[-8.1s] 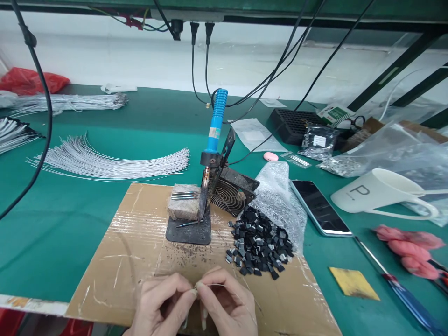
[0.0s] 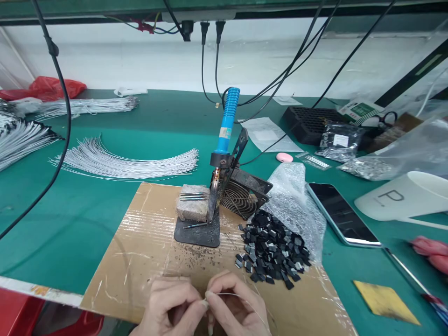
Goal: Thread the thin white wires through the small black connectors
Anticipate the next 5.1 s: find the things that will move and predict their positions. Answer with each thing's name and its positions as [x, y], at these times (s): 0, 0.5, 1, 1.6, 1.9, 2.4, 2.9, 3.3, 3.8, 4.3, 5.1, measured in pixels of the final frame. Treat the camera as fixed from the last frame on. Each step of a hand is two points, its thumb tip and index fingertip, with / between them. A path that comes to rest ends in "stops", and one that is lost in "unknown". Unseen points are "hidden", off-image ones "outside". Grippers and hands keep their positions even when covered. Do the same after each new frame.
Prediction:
thin silver solder wire: [231, 294] [228, 286] [240, 279] [254, 231] [249, 229] [241, 225] stops
left hand: [203, 296]/[196, 326] [195, 294]/[192, 320] [195, 291]/[198, 315] [195, 290]/[197, 313] [196, 289]/[198, 310] [195, 288]/[197, 307] [195, 290]/[195, 307] [200, 291]/[199, 307] [202, 293]/[199, 308] stops

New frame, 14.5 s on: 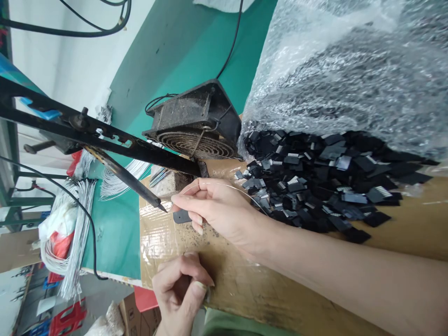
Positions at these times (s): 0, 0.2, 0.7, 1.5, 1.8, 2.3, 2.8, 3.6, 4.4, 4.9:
thin silver solder wire: [225, 184] [225, 184] [225, 184] [225, 183] [225, 183] [216, 183] [227, 204] [255, 257] [252, 246] [248, 253]
left hand: [200, 281]/[209, 290] [200, 280]/[209, 289] [201, 281]/[209, 291] [202, 282]/[210, 290] [203, 282]/[210, 291] [204, 284]/[209, 295] [207, 299]/[207, 311] [195, 305]/[196, 322] [197, 307]/[202, 323] [196, 292]/[206, 314]

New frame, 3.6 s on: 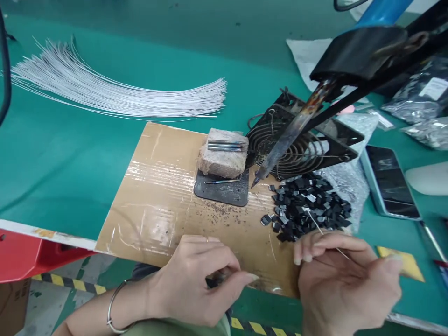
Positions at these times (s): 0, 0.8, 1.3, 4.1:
thin silver solder wire: [329, 241] [310, 234] [297, 238] hidden
left hand: [247, 271]/[238, 287] [248, 273]/[234, 288] [241, 260]/[237, 281] [153, 105]/[134, 70]
right hand: [393, 252]/[321, 252] [372, 243]/[306, 247] [339, 267]/[285, 247] [377, 242]/[297, 238]

